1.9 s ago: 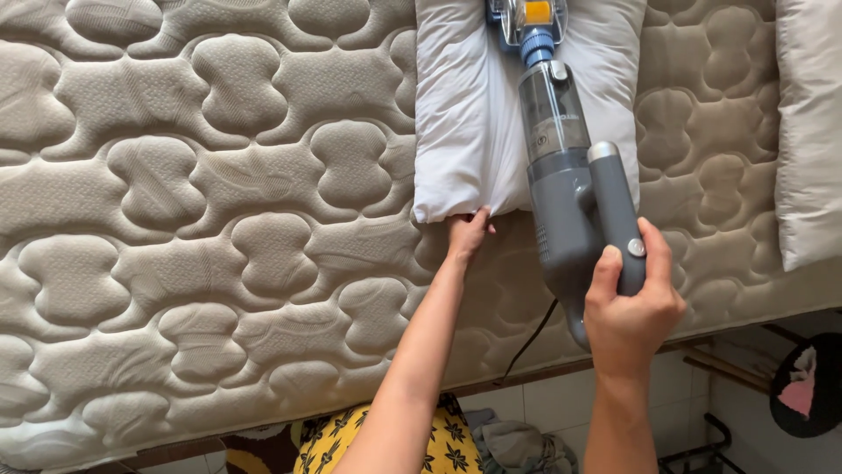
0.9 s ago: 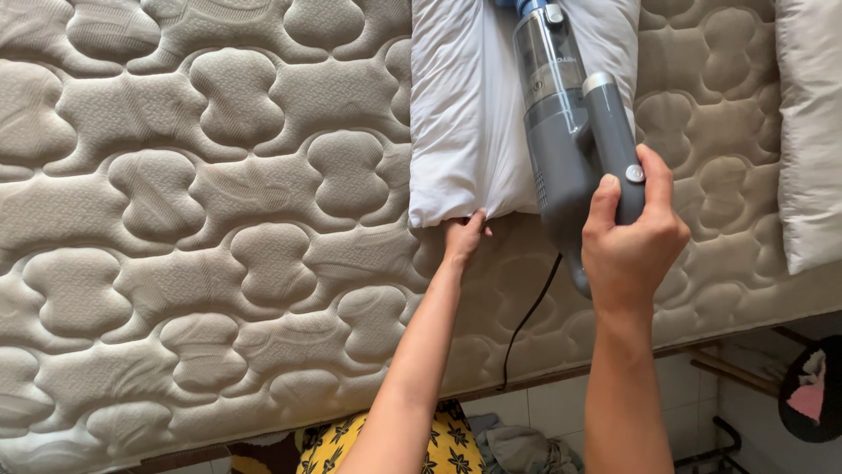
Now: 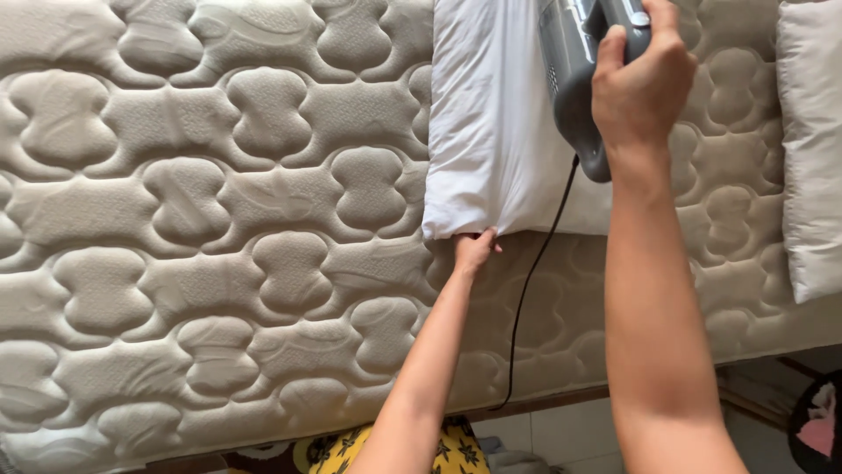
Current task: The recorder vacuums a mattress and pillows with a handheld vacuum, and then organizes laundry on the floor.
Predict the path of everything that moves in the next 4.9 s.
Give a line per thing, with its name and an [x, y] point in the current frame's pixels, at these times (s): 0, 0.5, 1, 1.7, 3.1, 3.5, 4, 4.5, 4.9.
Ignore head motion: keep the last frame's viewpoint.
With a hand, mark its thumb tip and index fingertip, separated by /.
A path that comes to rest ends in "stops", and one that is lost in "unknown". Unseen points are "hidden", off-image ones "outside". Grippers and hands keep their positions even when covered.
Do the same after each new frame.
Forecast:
gray handheld vacuum: [579, 53] [605, 312] [540, 288] [513, 219] [620, 232] [695, 384] [658, 424] [686, 399] [700, 344]
white pillow: [526, 99] [558, 119] [557, 118] [559, 114] [509, 127] [543, 129] [498, 124] [497, 127] [487, 126]
left hand: [494, 226]/[492, 228] [484, 239]/[474, 244] [489, 247]/[478, 248] [485, 248]/[476, 248] [549, 288]/[540, 294] [598, 281]/[590, 282] [554, 250]/[550, 258] [569, 249]/[555, 263] [572, 253]/[554, 268]
right hand: [627, 38]/outside [713, 445]/[741, 413] [589, 382]/[615, 356] [557, 292]/[581, 267] [764, 333]/[783, 297] outside outside outside [771, 449]/[779, 427]

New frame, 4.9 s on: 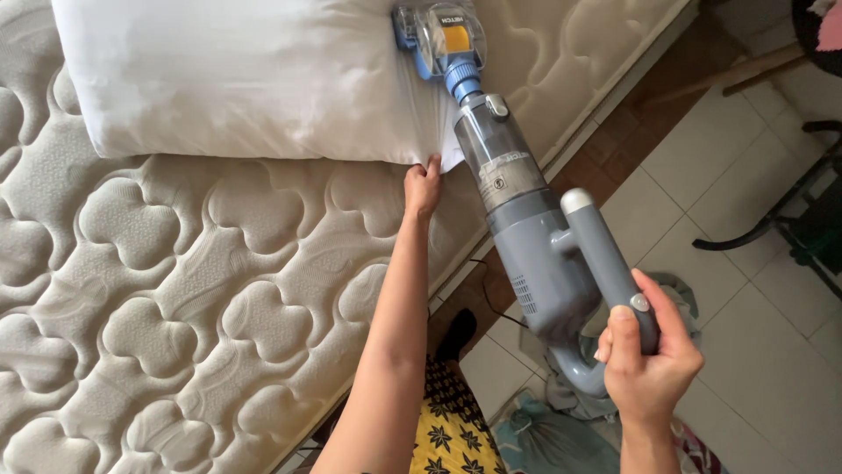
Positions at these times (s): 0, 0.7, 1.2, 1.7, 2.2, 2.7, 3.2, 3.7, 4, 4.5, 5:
gray handheld vacuum: [521, 213] [505, 165] [517, 93] [562, 327] [514, 285] [483, 248] [472, 229] [464, 201] [458, 182] [446, 109] [521, 294]
white pillow: [257, 55] [251, 63] [268, 58] [295, 69] [282, 76] [278, 79] [278, 80] [280, 71] [279, 67] [289, 71] [271, 135]
left hand: [437, 153]/[433, 177] [433, 153]/[433, 175] [433, 157]/[431, 178] [401, 150]/[411, 163] [407, 164]/[408, 184] [404, 164]/[405, 185] [405, 167]/[406, 187] [408, 165]/[408, 184] [410, 164]/[409, 185] [410, 174]/[409, 191] [324, 251]/[304, 224]
right hand: [618, 307]/[628, 275] [595, 250]/[606, 220] [593, 141]/[610, 111] [672, 472]/[691, 434] [577, 399]/[603, 367] [544, 354]/[568, 324] [536, 328]/[560, 297] [529, 294]/[550, 265] [525, 274]/[546, 243] [522, 168]/[541, 137] [649, 411]/[656, 367]

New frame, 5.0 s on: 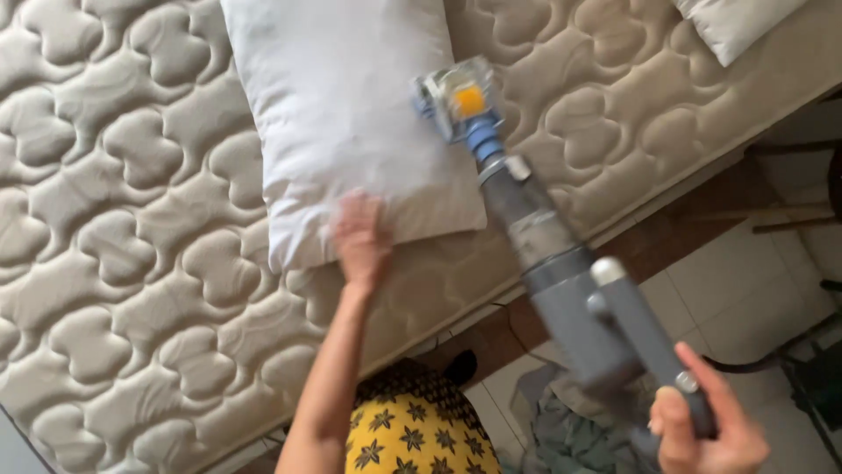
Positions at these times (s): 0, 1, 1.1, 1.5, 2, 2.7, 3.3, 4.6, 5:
gray handheld vacuum: [558, 270] [448, 144] [444, 121] [434, 30] [517, 232] [469, 163] [428, 42] [273, 190] [209, 126]
white pillow: [353, 112] [324, 91] [326, 91] [337, 84] [328, 93] [306, 96] [322, 100] [301, 96] [288, 92]
left hand: [373, 224]/[362, 196] [416, 230]/[417, 175] [417, 231]/[418, 176] [417, 230]/[422, 176] [427, 210]/[419, 198] [420, 201]/[414, 205] [424, 208]/[420, 210] [296, 238]/[292, 235] [286, 242]/[285, 238]
right hand: [670, 390]/[681, 350] [517, 212]/[535, 188] [514, 189]/[532, 165] [509, 69]/[525, 44] [615, 331]/[623, 296] [536, 230]/[545, 204] [481, 71]/[498, 42] [314, 261]/[327, 229] [249, 175]/[260, 141]

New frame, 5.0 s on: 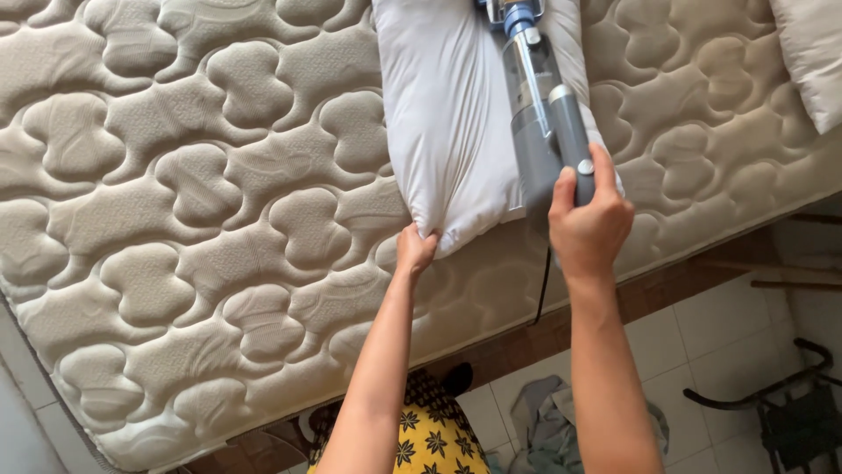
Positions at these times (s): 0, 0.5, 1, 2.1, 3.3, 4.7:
gray handheld vacuum: [539, 121] [558, 80] [505, 321] [438, 142] [634, 182] [612, 210]
white pillow: [474, 95] [480, 98] [492, 105] [531, 101] [463, 120] [446, 131]
left hand: [437, 230]/[430, 226] [436, 235]/[426, 228] [436, 234]/[429, 230] [441, 245]/[439, 240] [428, 259]/[420, 260] [417, 213]/[419, 192]
right hand: [568, 168]/[592, 142] [595, 109]/[619, 80] [562, 420]/[585, 388] [458, 209]/[477, 178] [673, 260]/[689, 254] [585, 308]/[605, 275]

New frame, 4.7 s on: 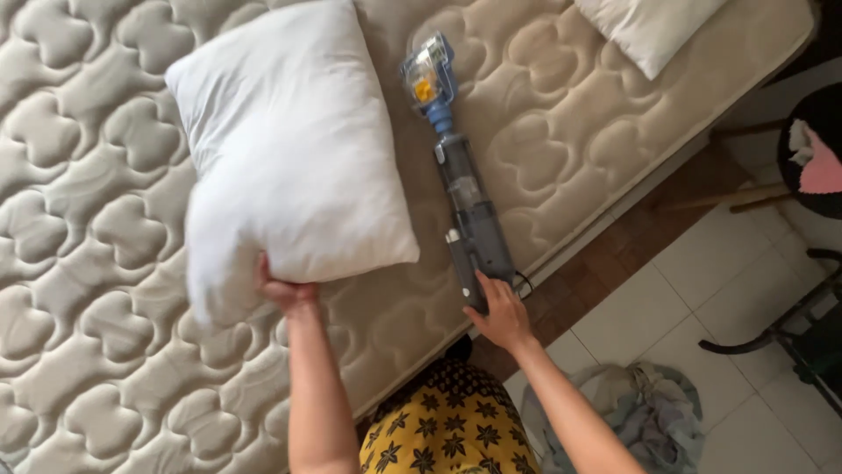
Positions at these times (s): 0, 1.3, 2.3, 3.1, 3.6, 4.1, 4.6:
gray handheld vacuum: [470, 204] [431, 202] stops
white pillow: [292, 158] [472, 171] outside stops
left hand: [261, 254]/[269, 229] outside [407, 142]/[424, 133] [425, 315]/[438, 312] [471, 396]/[477, 394] outside [475, 438]/[468, 434]
right hand: [465, 305]/[478, 269] [651, 259]/[633, 245] [605, 169]/[599, 171] [509, 346]/[501, 337] [493, 456]/[489, 438] outside [481, 454]/[467, 456]

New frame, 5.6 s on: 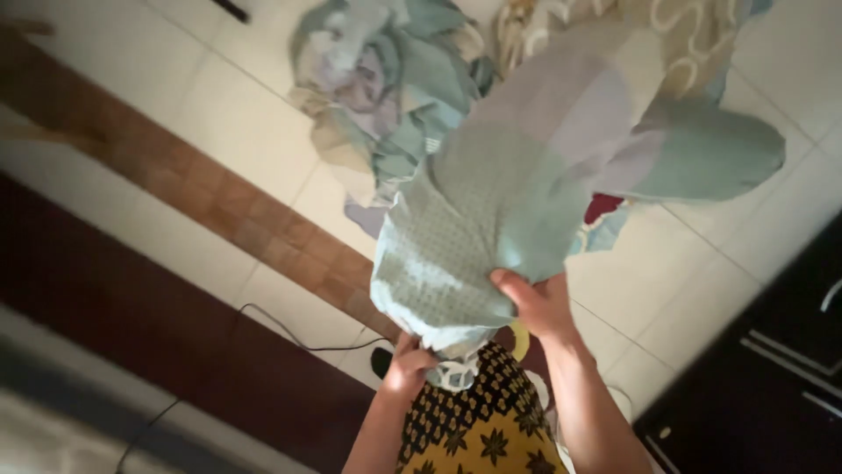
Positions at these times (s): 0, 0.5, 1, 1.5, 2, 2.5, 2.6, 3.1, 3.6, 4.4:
bolster in green drawstring cover: [520, 184] [394, 326] [229, 400] [247, 402] [229, 408] [243, 392] outside [223, 402] [256, 374] [263, 365]
left hand: [433, 356]/[437, 311] outside [216, 429]/[229, 410] [183, 426]/[154, 428] outside outside outside outside outside outside
right hand: [495, 271]/[504, 235] [502, 343]/[489, 329] [264, 456]/[270, 446] [270, 465]/[291, 459] [283, 388]/[295, 397] [574, 127]/[588, 109] [444, 280]/[423, 235] [246, 378]/[242, 349] [149, 359]/[135, 343] [331, 358]/[314, 314]

